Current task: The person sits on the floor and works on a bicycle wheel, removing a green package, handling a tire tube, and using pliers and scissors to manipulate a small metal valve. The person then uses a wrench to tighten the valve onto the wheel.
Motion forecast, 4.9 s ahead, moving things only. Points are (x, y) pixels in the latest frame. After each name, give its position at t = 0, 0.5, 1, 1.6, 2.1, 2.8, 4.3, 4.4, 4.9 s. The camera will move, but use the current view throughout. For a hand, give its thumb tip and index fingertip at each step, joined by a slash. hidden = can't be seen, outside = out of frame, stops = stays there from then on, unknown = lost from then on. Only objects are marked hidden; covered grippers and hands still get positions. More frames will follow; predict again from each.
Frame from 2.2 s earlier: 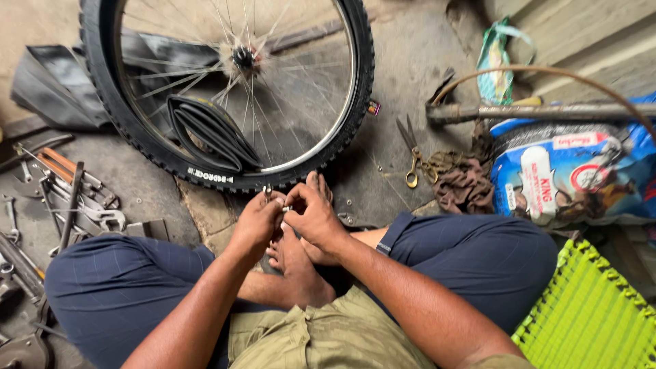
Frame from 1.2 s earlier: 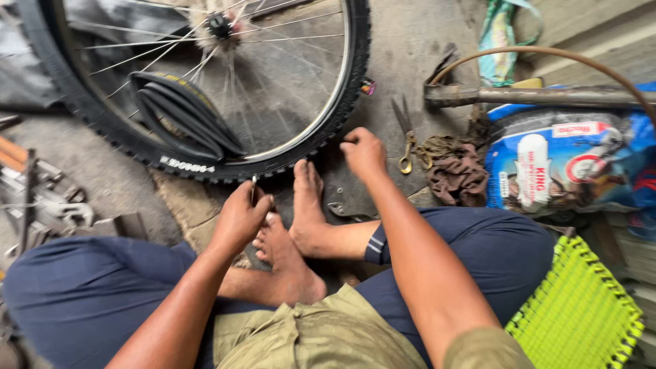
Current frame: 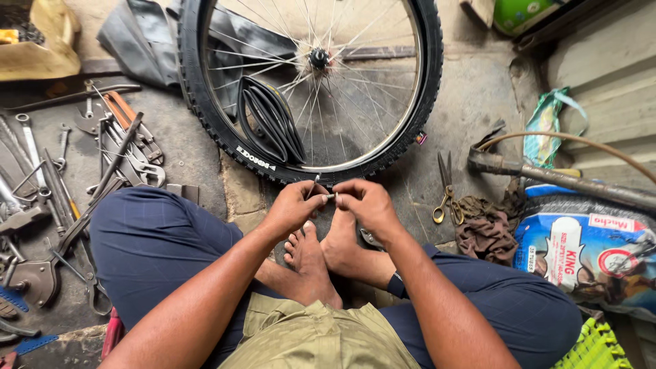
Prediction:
small silver wrench: (314, 184) (318, 182) (324, 176) (326, 177) (306, 198) (280, 226) stops
left hand: (325, 198)/(327, 198) (328, 199)/(329, 206) (323, 205)/(324, 201) (306, 203)/(295, 188) (2, 274)/outside outside outside (67, 246)/(65, 241) (302, 219)/(302, 220)
right hand: (338, 199)/(334, 190) (340, 208)/(335, 198) (326, 189)/(327, 199) (324, 171)/(306, 177) (293, 203)/(290, 199) (278, 217)/(274, 203) (252, 217)/(246, 202) (233, 216)/(228, 196) (382, 201)/(383, 194)

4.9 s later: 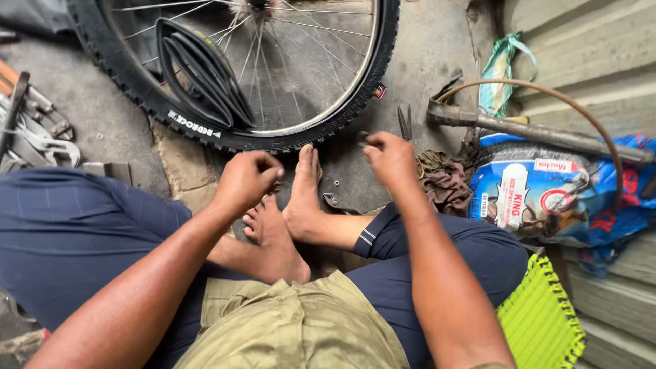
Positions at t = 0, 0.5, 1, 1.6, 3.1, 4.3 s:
small round metal valve nut: hidden (285, 184) (286, 184) (285, 185) (355, 168) (296, 191)
small dark curved metal piece: (364, 138) (349, 181) (357, 178) (362, 177) (400, 128) (295, 184)
left hand: (279, 174)/(279, 175) (281, 182)/(279, 178) (284, 182)/(281, 177) (285, 185)/(280, 181) (344, 170)/(357, 161) (282, 194)/(300, 179)
right hand: (362, 152)/(364, 145) (355, 185)/(356, 180) (357, 182)/(361, 177) (361, 186)/(366, 179) (398, 141)/(403, 134) (305, 194)/(308, 180)

